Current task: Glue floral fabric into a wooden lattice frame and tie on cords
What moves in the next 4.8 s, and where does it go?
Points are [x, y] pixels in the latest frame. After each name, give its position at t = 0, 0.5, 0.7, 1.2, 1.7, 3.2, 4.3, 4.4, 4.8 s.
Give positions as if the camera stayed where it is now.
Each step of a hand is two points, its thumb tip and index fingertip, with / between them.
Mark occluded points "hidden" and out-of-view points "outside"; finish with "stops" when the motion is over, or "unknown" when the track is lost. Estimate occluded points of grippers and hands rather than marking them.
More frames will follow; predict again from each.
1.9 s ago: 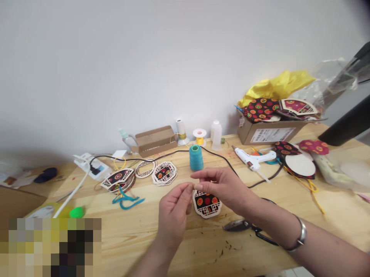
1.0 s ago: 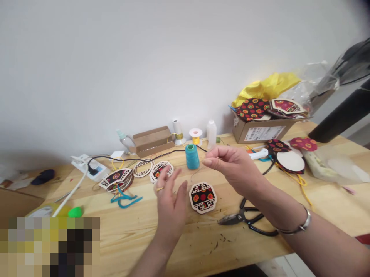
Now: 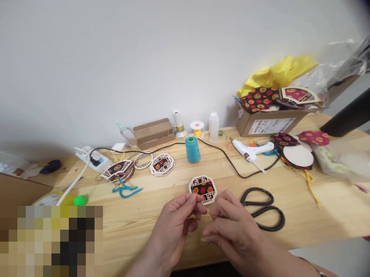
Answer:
thin gold thread: [203, 212] [201, 211] [201, 212] [198, 211] [197, 211] [225, 196] [207, 215] [207, 215] [203, 209]
left hand: [199, 195]/[204, 201] [194, 192]/[198, 194] [194, 190]/[197, 193] [193, 191]/[195, 192] [190, 186]/[192, 188] [201, 208]/[209, 221] [184, 184]/[194, 189] [182, 183]/[194, 188] [190, 185]/[192, 188]
right hand: [212, 225]/[209, 242] [207, 240]/[206, 255] [206, 243]/[206, 257] [202, 255]/[203, 270] [198, 268]/outside [238, 178]/[241, 184] [213, 237]/[208, 252] [212, 238]/[208, 254] [208, 246]/[206, 263]

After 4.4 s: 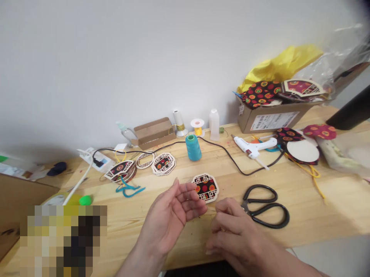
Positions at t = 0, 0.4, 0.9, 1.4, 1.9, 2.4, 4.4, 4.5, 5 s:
black-handled scissors: [256, 207] [256, 207] [256, 207] [256, 207] [251, 207] [254, 212] [276, 192] stops
thin gold thread: [208, 213] [204, 207] [202, 205] [204, 205] [198, 204] [188, 187] [188, 186] [189, 186] [194, 195]
left hand: [183, 182]/[195, 187] [191, 183]/[193, 186] [189, 182]/[191, 184] [188, 181]/[189, 185] [185, 180]/[187, 183] [186, 179]/[190, 184] [170, 173]/[194, 177] [172, 174]/[196, 177] [179, 185]/[204, 181]
right hand: [214, 236]/[211, 252] [210, 244]/[208, 261] [207, 257]/[208, 271] [219, 261]/[217, 266] [282, 217]/[252, 204] [242, 224]/[242, 204] [279, 193]/[277, 200] [259, 189]/[255, 193] [197, 201]/[197, 200]

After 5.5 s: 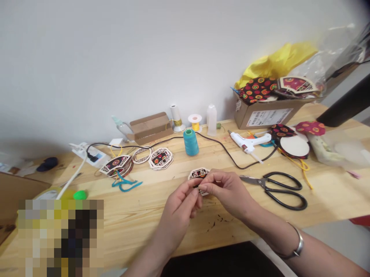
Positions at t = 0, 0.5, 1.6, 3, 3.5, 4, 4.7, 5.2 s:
thin gold thread: [198, 189] [199, 190] [194, 181] [192, 195] [192, 179] [203, 181] [200, 176] [191, 172]
left hand: [199, 187]/[204, 180] [201, 192]/[204, 195] [192, 190]/[194, 200] [192, 192]/[193, 203] [185, 178]/[190, 178] [201, 182]/[203, 188] [201, 179]/[199, 186] [190, 170]/[189, 173]
right hand: [200, 185]/[205, 193] [199, 187]/[204, 195] [194, 156]/[198, 160] unknown

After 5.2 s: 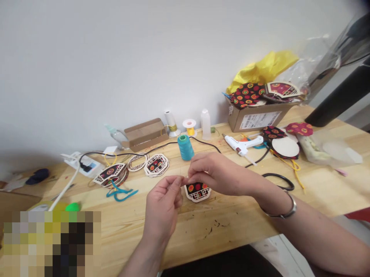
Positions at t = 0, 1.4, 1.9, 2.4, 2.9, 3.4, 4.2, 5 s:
thin gold thread: [186, 179] [191, 170] [189, 179] [190, 181] [190, 182] [193, 178] [194, 171] [187, 197]
left hand: [184, 178]/[184, 180] [187, 179]/[188, 184] [189, 181]/[191, 185] [190, 183]/[193, 188] [190, 184]/[192, 192] [192, 184]/[194, 182] [185, 180]/[189, 180] [194, 190]/[195, 203]
right hand: [193, 177]/[194, 184] [196, 158]/[195, 165] [190, 177]/[187, 176] [190, 180]/[188, 177] [189, 181]/[189, 180] [191, 172]/[194, 174] [205, 157]/[211, 162] [195, 198]/[194, 207]

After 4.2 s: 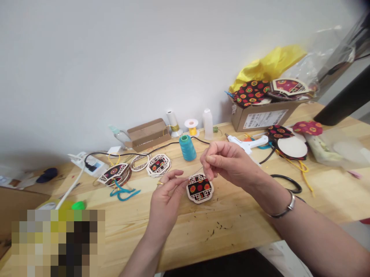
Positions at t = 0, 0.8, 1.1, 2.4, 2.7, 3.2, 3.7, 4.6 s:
black-handled scissors: [280, 185] [280, 185] [280, 185] [280, 185] [280, 185] [280, 185] [280, 185] [263, 191]
thin gold thread: [195, 172] [187, 199] [192, 204] [188, 187] [185, 192] [187, 190] [188, 188] [185, 187]
left hand: [186, 181]/[190, 181] [195, 192]/[196, 205] unknown
right hand: [206, 158]/[212, 163] [196, 200]/[194, 210] [213, 234]/[200, 247] [194, 187]/[202, 204] [183, 194]/[182, 198] [187, 188]/[189, 193] [188, 185]/[191, 190] [271, 198]/[260, 188]

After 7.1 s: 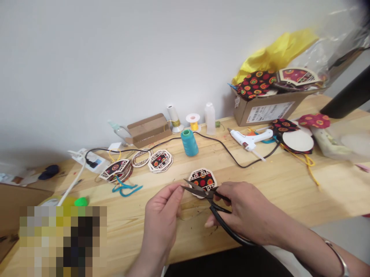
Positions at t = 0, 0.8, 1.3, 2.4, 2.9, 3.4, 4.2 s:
black-handled scissors: [219, 204] [266, 182] [227, 209] [218, 200] [257, 207] [278, 185] [283, 187]
thin gold thread: [183, 189] [179, 183] [183, 186] [187, 191] [183, 204] [187, 213] [193, 197]
left hand: [186, 185]/[187, 184] [177, 180]/[178, 180] [182, 182]/[182, 183] [189, 187]/[191, 183] [180, 179]/[182, 181] [165, 175]/[188, 179] [177, 183]/[197, 180]
right hand: [208, 215]/[219, 208] [249, 188]/[269, 194] [215, 227]/[231, 222] [207, 212]/[225, 212] [260, 214]/[262, 216] [273, 176]/[282, 187] [194, 197]/[194, 202]

